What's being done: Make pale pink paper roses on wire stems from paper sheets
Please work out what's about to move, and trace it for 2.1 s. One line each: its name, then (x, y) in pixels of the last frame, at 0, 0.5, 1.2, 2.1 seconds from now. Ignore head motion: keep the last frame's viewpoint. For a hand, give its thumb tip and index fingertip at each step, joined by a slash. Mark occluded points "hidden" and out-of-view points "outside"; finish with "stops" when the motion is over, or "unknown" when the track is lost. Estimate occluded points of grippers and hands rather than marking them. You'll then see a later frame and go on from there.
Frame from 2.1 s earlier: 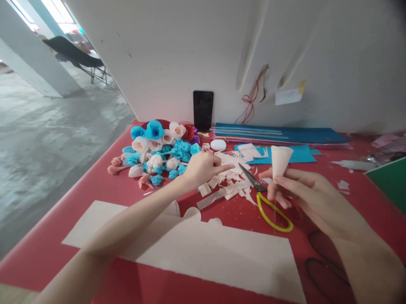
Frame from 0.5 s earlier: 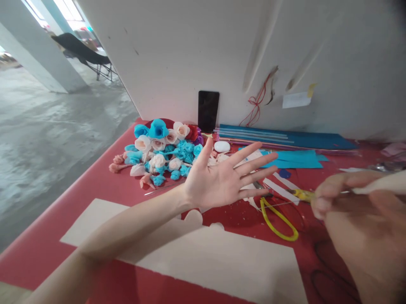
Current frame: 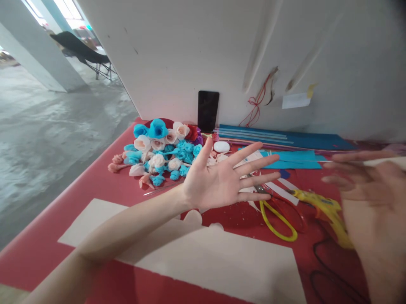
pale pink paper rose on wire stem: (374, 163) (365, 148) (330, 164) (328, 167)
left hand: (215, 135)/(269, 145) (217, 137)/(263, 141) (227, 147)/(279, 152) (243, 167)/(245, 162)

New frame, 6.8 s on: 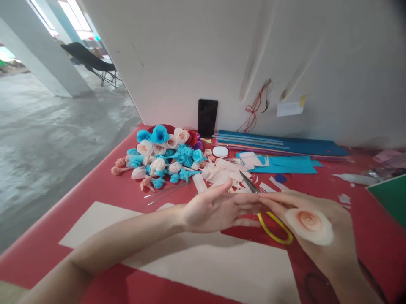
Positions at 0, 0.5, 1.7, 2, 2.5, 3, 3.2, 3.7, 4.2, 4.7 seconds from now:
pale pink paper rose on wire stem: (310, 226) (310, 224) (300, 228) (303, 183) (293, 174) (309, 169) (307, 169) (290, 163) (294, 160) (296, 162)
left hand: (233, 178)/(278, 207) (249, 252)/(255, 206) (252, 214)/(215, 207) (240, 189)/(239, 196) (236, 178)/(233, 183) (231, 185)/(230, 177) (228, 185)/(229, 177) (231, 177)/(237, 171) (208, 141)/(249, 148) (223, 161)/(256, 182)
right hand: (263, 199)/(260, 201) (234, 221)/(234, 228) (242, 214)/(231, 214) (262, 181)/(242, 191) (260, 172)/(245, 175) (270, 168)/(254, 178) (270, 168)/(254, 179) (264, 176)/(259, 181) (284, 166)/(270, 179) (284, 167)/(267, 182)

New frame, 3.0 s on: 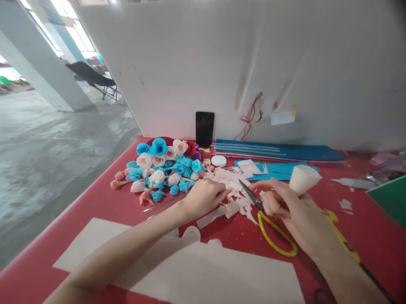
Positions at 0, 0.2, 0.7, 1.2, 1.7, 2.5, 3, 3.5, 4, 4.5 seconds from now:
pale pink paper rose on wire stem: (303, 179) (302, 179) (285, 173) (288, 172) (290, 174) (271, 177) stops
left hand: (231, 195)/(230, 186) (228, 195)/(228, 187) (231, 188)/(236, 181) (206, 155)/(246, 159) (220, 176)/(252, 195) (189, 239)/(195, 241) (188, 239)/(195, 242) (187, 240)/(191, 245) (189, 241)/(193, 246) (189, 239)/(196, 242)
right hand: (267, 179)/(252, 189) (267, 179)/(252, 190) (262, 187)/(257, 192) (280, 177)/(267, 191) (279, 178)/(265, 193) (268, 185)/(256, 196) (268, 185)/(256, 196) (266, 188)/(254, 198) stops

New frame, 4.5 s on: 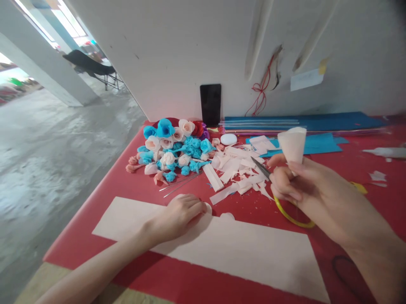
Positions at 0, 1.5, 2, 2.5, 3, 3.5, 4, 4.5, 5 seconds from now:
pale pink paper rose on wire stem: (292, 146) (229, 267) (253, 238) (253, 265) (252, 264) (250, 262) (233, 214) (210, 199) (211, 193)
left hand: (203, 213)/(209, 216) (200, 233)/(207, 234) (199, 232)/(207, 234) (198, 230)/(212, 221) (198, 228)/(208, 210) (198, 229)/(208, 214) (197, 225)/(206, 216) (197, 225)/(204, 209) (197, 225)/(198, 222)
right hand: (285, 159)/(273, 170) (236, 254)/(219, 241) (267, 237)/(244, 214) (274, 255)/(242, 231) (274, 257)/(241, 231) (270, 257)/(239, 230) (240, 219)/(234, 219) (204, 212)/(215, 217) (205, 198)/(218, 206)

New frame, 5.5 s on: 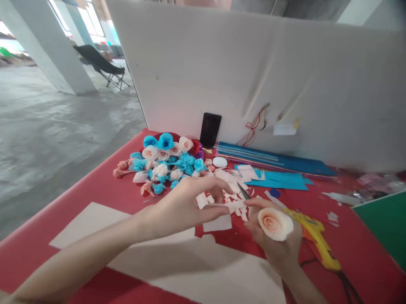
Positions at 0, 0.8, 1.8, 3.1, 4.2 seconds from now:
pale pink paper rose on wire stem: (275, 224) (275, 208) (277, 206) (269, 187) (272, 191)
pale pink paper petal: (217, 222) (249, 169) (258, 190) (255, 180) (253, 186)
left hand: (227, 208)/(231, 198) (246, 175)/(253, 193) (263, 213)/(286, 193) (258, 193)/(268, 214) (258, 201)/(266, 222)
right hand: (247, 217)/(243, 208) (270, 212)/(261, 200) (257, 213)/(258, 202) (263, 206)/(259, 201) (259, 207)/(253, 202)

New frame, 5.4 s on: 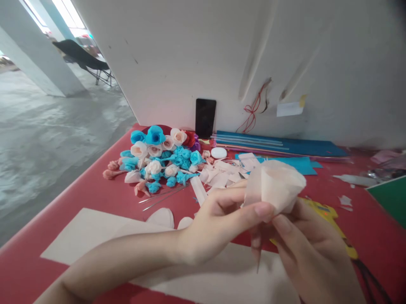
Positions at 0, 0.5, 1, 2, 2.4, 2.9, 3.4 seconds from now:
pale pink paper rose on wire stem: (282, 186) (291, 182) (276, 191) (252, 226) (261, 225) stops
pale pink paper petal: (256, 187) (265, 194) (276, 201) (260, 236) hidden hidden hidden
right hand: (263, 208)/(250, 204) (281, 195)/(260, 202) (277, 210)/(270, 227) (264, 244)/(266, 251) (274, 236)/(278, 251) (274, 238)/(271, 238) (276, 233)/(276, 241)

